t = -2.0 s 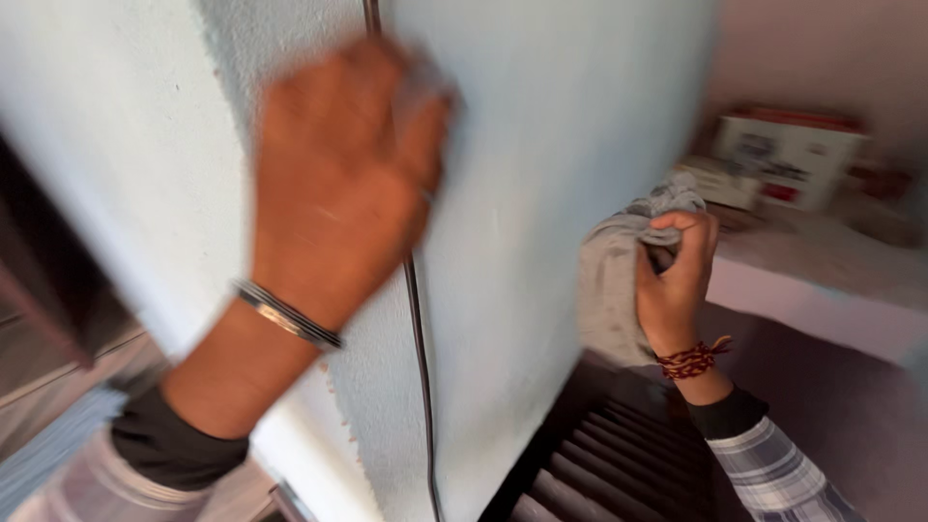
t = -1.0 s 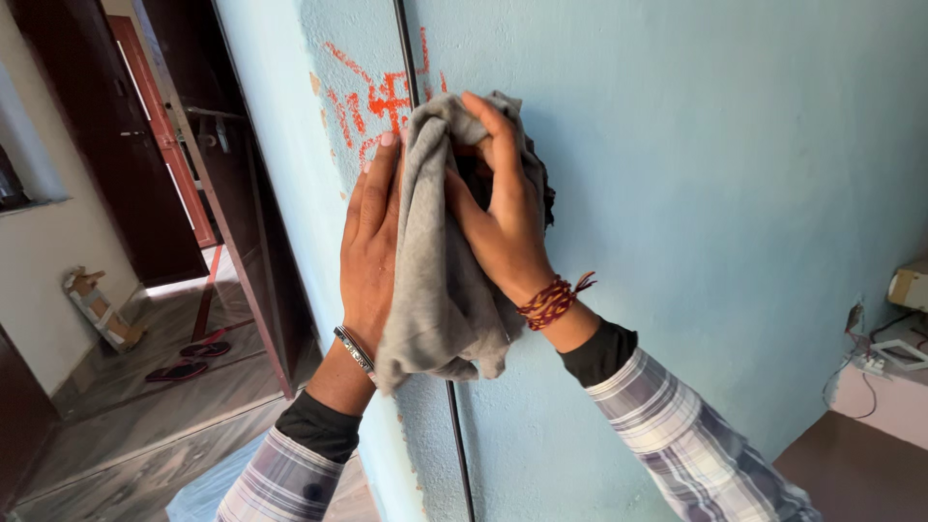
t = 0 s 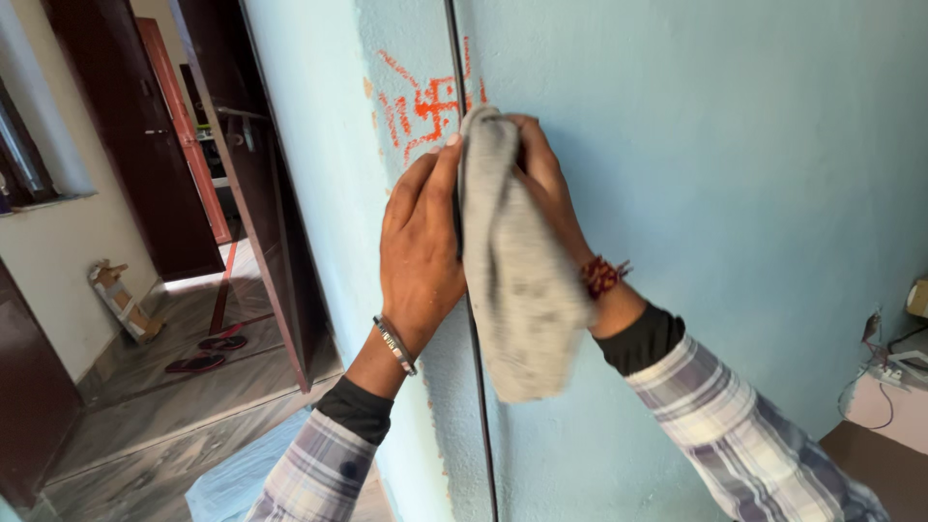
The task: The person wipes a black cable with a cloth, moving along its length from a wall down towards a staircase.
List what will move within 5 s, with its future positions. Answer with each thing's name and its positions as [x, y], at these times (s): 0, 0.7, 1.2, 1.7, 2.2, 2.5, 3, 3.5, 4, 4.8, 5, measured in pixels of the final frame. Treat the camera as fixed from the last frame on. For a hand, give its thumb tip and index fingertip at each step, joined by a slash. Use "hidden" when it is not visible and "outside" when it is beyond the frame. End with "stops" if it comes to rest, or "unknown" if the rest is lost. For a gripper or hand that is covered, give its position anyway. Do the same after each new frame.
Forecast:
grey cloth: [519, 261] [444, 273] [420, 302] [400, 249] [373, 98] [361, 36] outside outside outside [450, 85] [455, 104]
black cable: [473, 319] [499, 403] [345, 47] [309, 2] outside outside outside outside [437, 32] outside outside
left hand: [477, 217]/[449, 142] [424, 229]/[393, 161] [355, 123]/[340, 97] [341, 65]/[335, 90] outside outside outside outside outside outside outside
right hand: [481, 173]/[483, 146] [449, 130]/[458, 97] [392, 164]/[380, 145] [436, 113]/[426, 119] outside outside outside outside outside outside outside

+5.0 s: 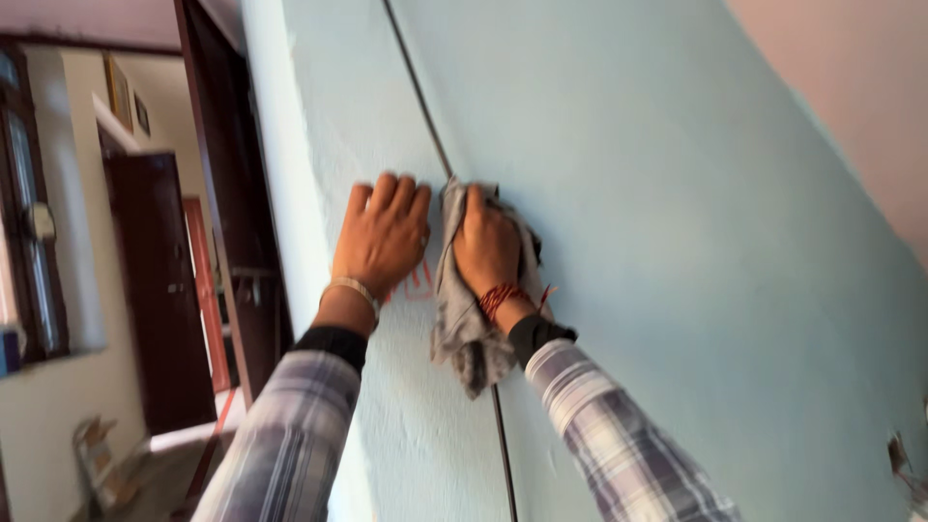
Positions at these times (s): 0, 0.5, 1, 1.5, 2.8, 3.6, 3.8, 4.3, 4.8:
grey cloth: [464, 304] [463, 332] [464, 371] [396, 343] [245, 189] hidden hidden hidden [240, 181]
black cable: [445, 162] [492, 450] [492, 450] [492, 450] [390, 304] [391, 319] [393, 325] [393, 325] [379, 313]
left hand: [419, 224]/[420, 196] [428, 255]/[437, 244] [441, 321]/[423, 334] [342, 274]/[346, 249] [333, 140]/[327, 135] unknown
right hand: [465, 218]/[468, 199] [444, 236]/[471, 216] [445, 283]/[454, 279] [423, 234]/[417, 241] [368, 201]/[381, 176] [364, 198]/[382, 173] [369, 196]/[386, 167] [374, 190]/[391, 165] [363, 190]/[369, 174]

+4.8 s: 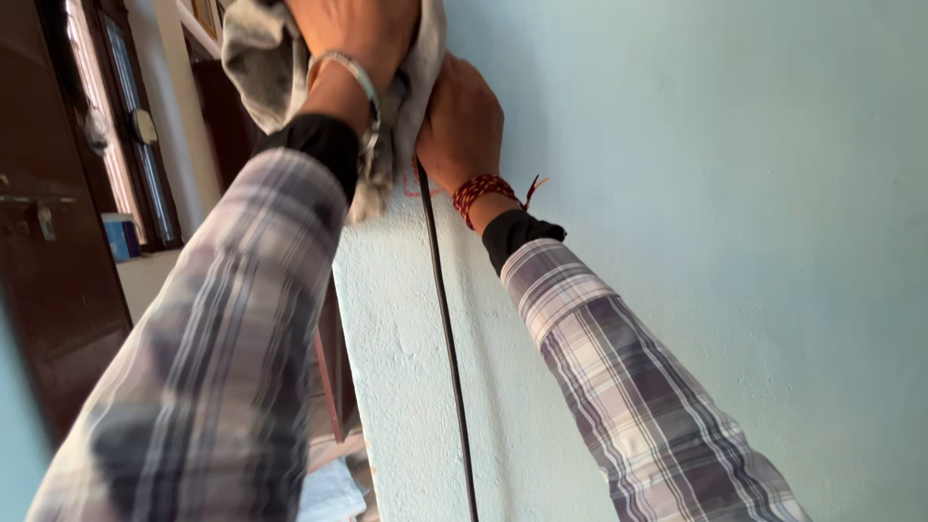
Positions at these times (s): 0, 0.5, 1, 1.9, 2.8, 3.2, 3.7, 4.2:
grey cloth: [283, 80] [373, 154] [381, 174] [393, 71] outside outside [362, 85] [399, 94]
black cable: [432, 232] [443, 218] [450, 221] [455, 146] [457, 40] [472, 128] [477, 183] [475, 182]
left hand: outside/[387, 10] [405, 44]/[385, 43] [390, 68]/[386, 72] outside outside outside outside outside
right hand: [413, 86]/[421, 64] [408, 111]/[424, 108] [422, 106]/[425, 120] [430, 75]/[435, 85] [456, 79]/[488, 106] [436, 21]/[464, 55] [455, 70]/[470, 71] [459, 85]/[474, 104]

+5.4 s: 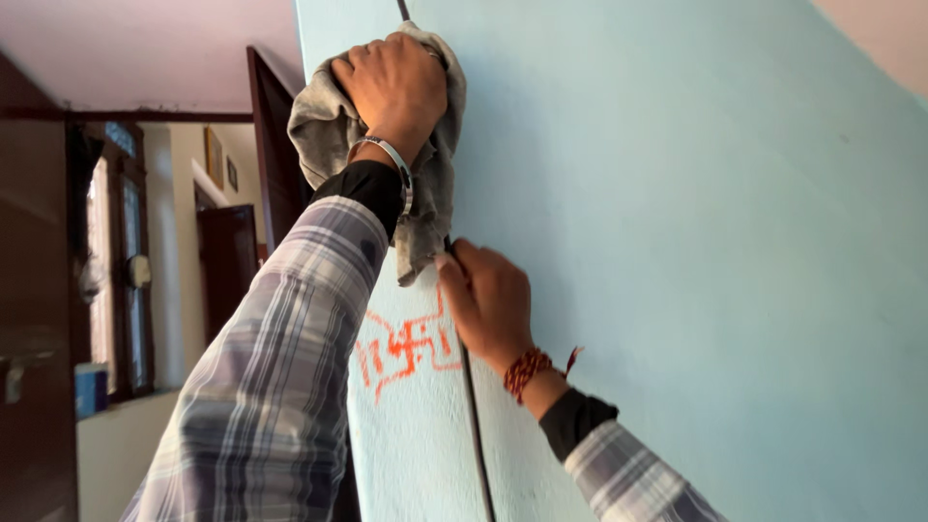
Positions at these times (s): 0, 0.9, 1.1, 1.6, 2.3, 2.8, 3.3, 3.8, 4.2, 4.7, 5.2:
grey cloth: [392, 152] [397, 361] [400, 360] [449, 236] [421, 170] [447, 262] [442, 383] [458, 455] [469, 491] [545, 463] [531, 434]
black cable: [452, 254] [463, 430] [453, 427] [477, 384] [458, 276] [485, 353] [485, 454] outside [463, 330] [465, 476] [489, 486]
left hand: [410, 63]/[399, 62] [432, 282]/[413, 274] [430, 278]/[408, 264] [444, 146]/[423, 134] [425, 53]/[416, 64] [431, 161]/[416, 155] [436, 260]/[416, 270] [463, 324]/[442, 329] [477, 385]/[448, 373] [446, 276]/[408, 272] [472, 274]/[461, 289]
right hand: [443, 261]/[461, 285] [457, 323]/[456, 331] [464, 329]/[457, 334] [454, 308]/[458, 294] [467, 294]/[476, 326] [469, 303]/[456, 321] [473, 317]/[456, 339] [496, 312]/[483, 334] [508, 381]/[505, 371] [540, 365]/[555, 349] [499, 313]/[476, 326]

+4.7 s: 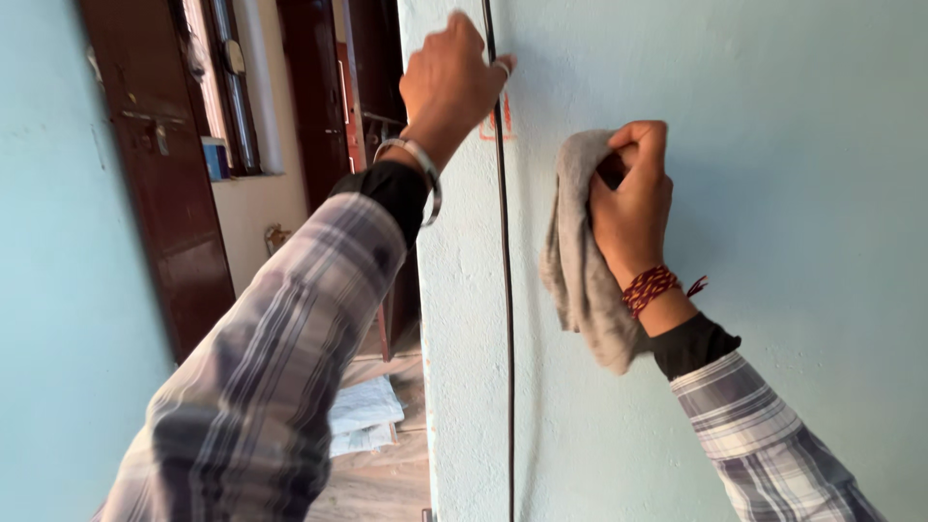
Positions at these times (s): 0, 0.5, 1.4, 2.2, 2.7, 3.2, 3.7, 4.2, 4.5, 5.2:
grey cloth: [583, 254] [575, 225] [556, 279] [555, 313] [557, 365] [535, 267] [571, 366] [552, 298] [579, 374] [578, 383]
black cable: [506, 261] [527, 267] [545, 424] [547, 175] [549, 227] [566, 384] [553, 229] [571, 428] [559, 232] [564, 240]
left hand: [512, 61]/[471, 55] [541, 58]/[526, 80] [551, 87]/[532, 109] [550, 98]/[534, 117] [553, 112]/[537, 123] [563, 113]/[545, 120] [562, 104]/[546, 116] [573, 109]/[556, 122] [568, 119]/[551, 134] [566, 119]/[553, 132]
right hand: [597, 164]/[617, 145] [565, 98]/[537, 114] [560, 171]/[528, 179] [570, 197]/[542, 215] [571, 260]/[545, 258] [567, 157]/[535, 168] [583, 241]/[562, 239] [582, 194]/[553, 197] [599, 253]/[575, 251] [584, 269]/[560, 277]

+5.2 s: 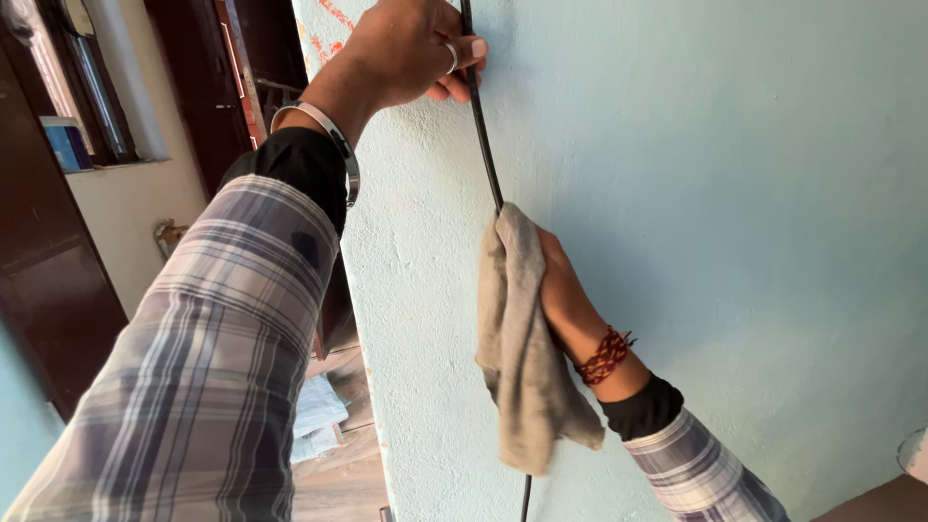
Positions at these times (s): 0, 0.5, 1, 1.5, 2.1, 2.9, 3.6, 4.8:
grey cloth: [525, 341] [482, 250] [562, 371] [588, 355] [602, 392] [588, 407] [566, 333] [577, 403]
black cable: [494, 188] [525, 386] [555, 226] [571, 224] [592, 244] [588, 256] [579, 185] [582, 238]
left hand: [482, 43]/[469, 61] [494, 48]/[474, 66] [544, 50]/[523, 71] [539, 191]/[566, 192] [549, 151]/[558, 139] [553, 147]/[564, 125] [557, 134]/[559, 118] [555, 147]/[559, 115]
right hand: [520, 219]/[494, 231] [504, 113]/[470, 115] [572, 269]/[555, 251] [592, 249]/[569, 245] [596, 215]/[572, 211] [600, 242]/[577, 233] [593, 227]/[569, 214] [584, 281]/[562, 296]

